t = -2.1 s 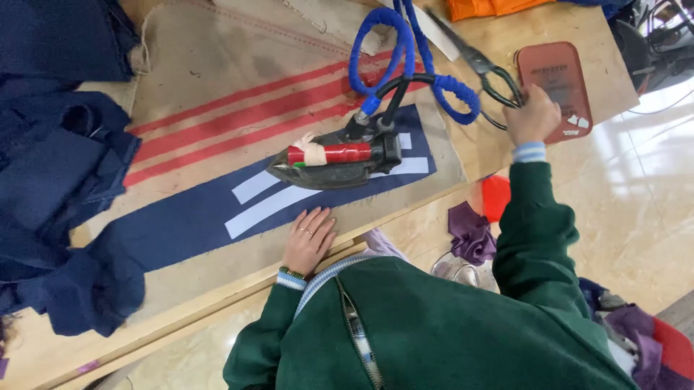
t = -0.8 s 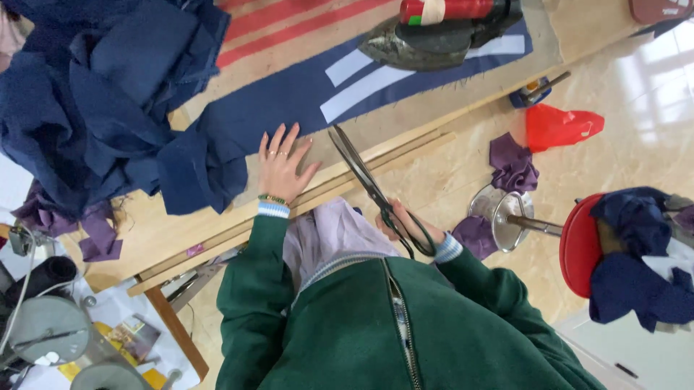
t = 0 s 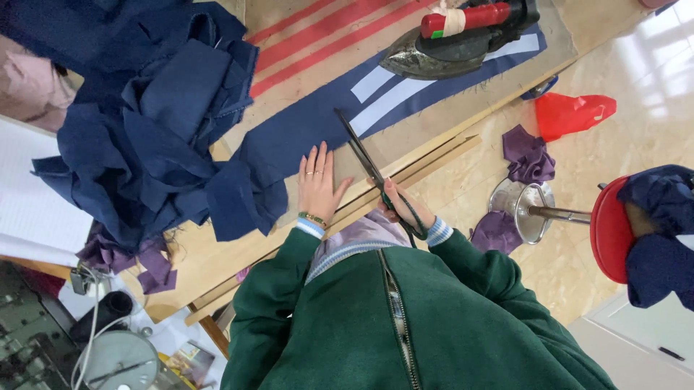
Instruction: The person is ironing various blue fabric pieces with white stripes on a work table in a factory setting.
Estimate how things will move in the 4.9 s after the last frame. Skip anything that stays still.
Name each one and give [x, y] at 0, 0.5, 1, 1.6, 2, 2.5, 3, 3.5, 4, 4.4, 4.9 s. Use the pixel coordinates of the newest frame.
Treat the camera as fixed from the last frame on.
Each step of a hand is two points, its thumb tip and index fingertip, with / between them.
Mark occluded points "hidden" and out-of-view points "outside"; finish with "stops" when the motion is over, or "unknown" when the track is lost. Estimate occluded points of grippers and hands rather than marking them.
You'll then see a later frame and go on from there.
black tailor scissors: [377, 179] [353, 156] [363, 139] outside outside outside outside stops
long navy fabric strip: [255, 179] [252, 172] [256, 171] [243, 172] stops
left hand: [354, 178]/[332, 152] [354, 181]/[332, 154] [317, 170]/[283, 156] [350, 133]/[316, 124] [343, 127]/[311, 129] [341, 128]/[314, 128] [344, 126]/[316, 127] [343, 126]/[316, 126] [342, 128]/[316, 127] [342, 124]/[315, 125] [313, 87]/[289, 74]
right hand: [385, 175]/[374, 197] [370, 159]/[356, 170] [390, 157]/[369, 155] outside outside outside outside outside outside outside outside

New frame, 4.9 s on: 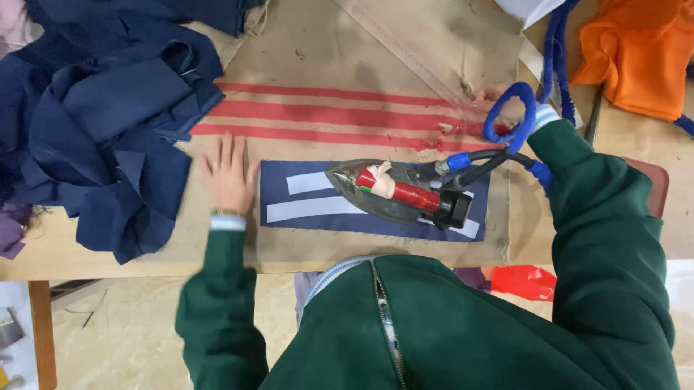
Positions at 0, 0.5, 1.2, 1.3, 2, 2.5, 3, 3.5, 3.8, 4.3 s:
steam iron with red handle: [397, 193] [397, 193] [397, 193] [397, 193] [396, 190] [452, 216] [459, 203] stops
clear plastic ruler: [401, 54] [553, 39] [475, 105] stops
left hand: [259, 159]/[244, 136] [200, 55]/[193, 24] [275, 179]/[245, 158] [272, 196]/[240, 180] [276, 197]/[250, 179] [279, 202]/[252, 180] [338, 228]/[329, 196] [337, 228]/[328, 199] [334, 227]/[327, 200] [204, 193]/[157, 186]
right hand: [484, 91]/[496, 98] [604, 61]/[598, 59] [445, 170]/[449, 135] [412, 214]/[415, 172] [387, 185]/[388, 172] [450, 207]/[457, 209] [461, 183]/[466, 186] [459, 182]/[462, 185] [462, 182]/[463, 185] [459, 176]/[469, 193]

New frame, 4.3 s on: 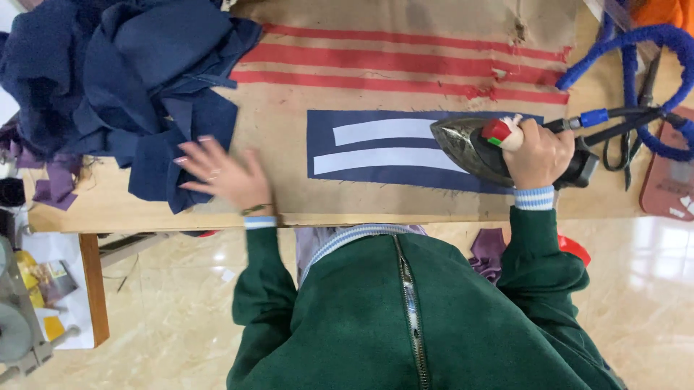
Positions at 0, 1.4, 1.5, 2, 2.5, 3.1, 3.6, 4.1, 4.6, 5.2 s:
steam iron with red handle: [512, 149] [475, 153] stops
long navy fabric strip: [186, 146] [278, 149] [273, 147] [273, 147] [268, 109] [359, 139] [378, 69] outside [381, 88] [487, 2]
left hand: [247, 145]/[201, 136] [278, 143]/[261, 129] [235, 140]/[186, 139] [181, 138]/[139, 121] [316, 155]/[326, 157] [284, 133]/[302, 101] [257, 74]/[254, 70] [190, 46]/[185, 31] [283, 130]/[284, 119] [122, 108]/[70, 102]
right hand: [511, 124]/[522, 142] [342, 170]/[336, 146] [335, 174]/[331, 145] [401, 98]/[402, 96] [324, 180]/[307, 120] [400, 128]/[385, 103] outside unknown

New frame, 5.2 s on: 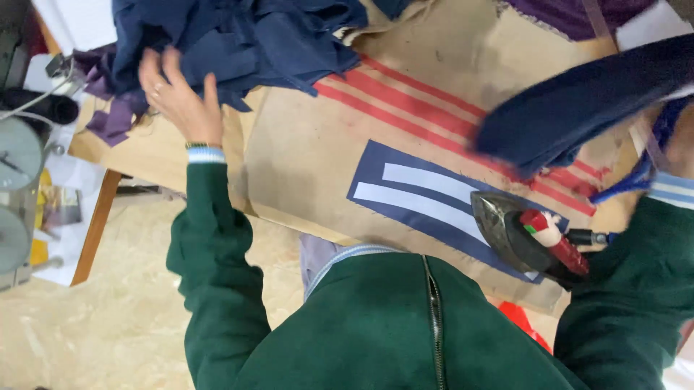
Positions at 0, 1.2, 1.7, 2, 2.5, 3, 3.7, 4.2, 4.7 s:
long navy fabric strip: [564, 108] [590, 73] stops
large navy fabric piece: [233, 43] [335, 127] [350, 131] [316, 113] [358, 133] [457, 122] [427, 133] [530, 134] [541, 131]
left hand: [213, 74]/[175, 54] [299, 160]/[301, 130] [316, 146]/[314, 135] [57, 68]/[64, 56] [366, 166]/[363, 165] [351, 170]/[330, 125] [368, 183]/[383, 155] [326, 118]/[331, 119] [373, 146]/[369, 145]
right hand: [641, 96]/[657, 75] [391, 164]/[383, 141] [368, 233]/[373, 224] [518, 124]/[510, 100] [447, 171]/[455, 100] outside [519, 175]/[515, 155] [656, 136]/[679, 107] [409, 180]/[410, 131]

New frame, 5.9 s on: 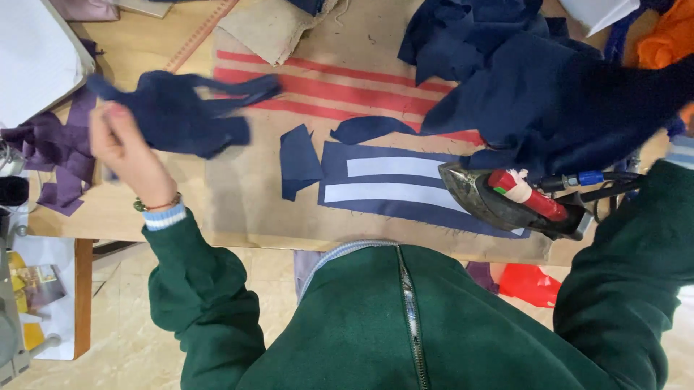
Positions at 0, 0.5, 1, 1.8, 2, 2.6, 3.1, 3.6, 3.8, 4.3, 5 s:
long tapered navy fabric piece: [179, 110] [339, 181] [356, 187] [345, 91] [340, 69] [324, 143] [308, 134] [332, 45] [322, 45] stops
small rounded navy fabric piece: [298, 160] [298, 160] [298, 160] [298, 160] [298, 160] [298, 160] [298, 160] [298, 160] [301, 174] [273, 155] [217, 123]
bunch of navy fabric scraps: [369, 128] [369, 128] [369, 128] [369, 128] [369, 128] [369, 128] [369, 128] [369, 128] [369, 128] [323, 136] [365, 102]
left hand: [123, 108]/[136, 113] [374, 166]/[374, 119] [384, 171]/[394, 133] [215, 107]/[210, 105] [179, 90]/[172, 76] [183, 145]/[162, 136] [126, 87]/[104, 84] [255, 96]/[235, 66] [298, 137]/[295, 124] [279, 124]/[283, 117] [283, 139]/[248, 82]

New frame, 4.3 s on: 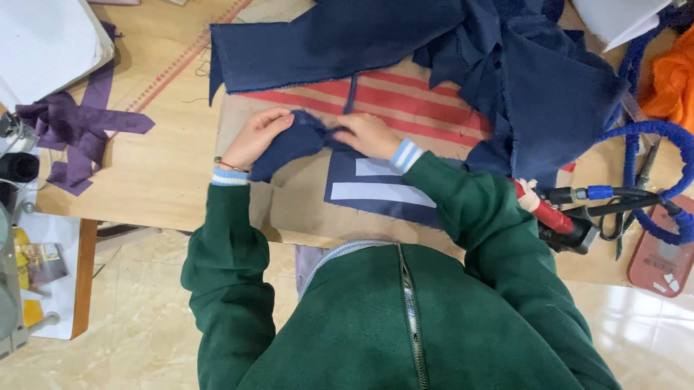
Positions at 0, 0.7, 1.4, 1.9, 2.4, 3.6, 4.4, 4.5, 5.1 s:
large navy fabric piece: [558, 97] [558, 97] [573, 92] [549, 111] [534, 46] [623, 23] stops
long tapered navy fabric piece: [336, 43] [336, 43] [336, 43] [350, 37] [325, 60] [322, 61] [377, 50] [378, 50] [430, 58]
small rounded navy fabric piece: [287, 146] [235, 110] stops
bunch of navy fabric scraps: [334, 132] [381, 101] [112, 84] [117, 116] stops
left hand: [290, 117]/[295, 111] [295, 133]/[264, 73] [156, 120]/[101, 92] [278, 83]/[277, 78] [166, 87]/[163, 76] [209, 78]/[168, 59] [298, 96]/[282, 63] [300, 99]/[294, 77] [369, 70]/[353, 44]
right hand: [333, 135]/[329, 118] [398, 104]/[382, 104] [489, 106]/[522, 50] [567, 74]/[580, 66] [648, 73]/[685, 28] [414, 105]/[387, 73] [512, 69]/[523, 46] [496, 70]/[505, 37] [368, 67]/[377, 74]

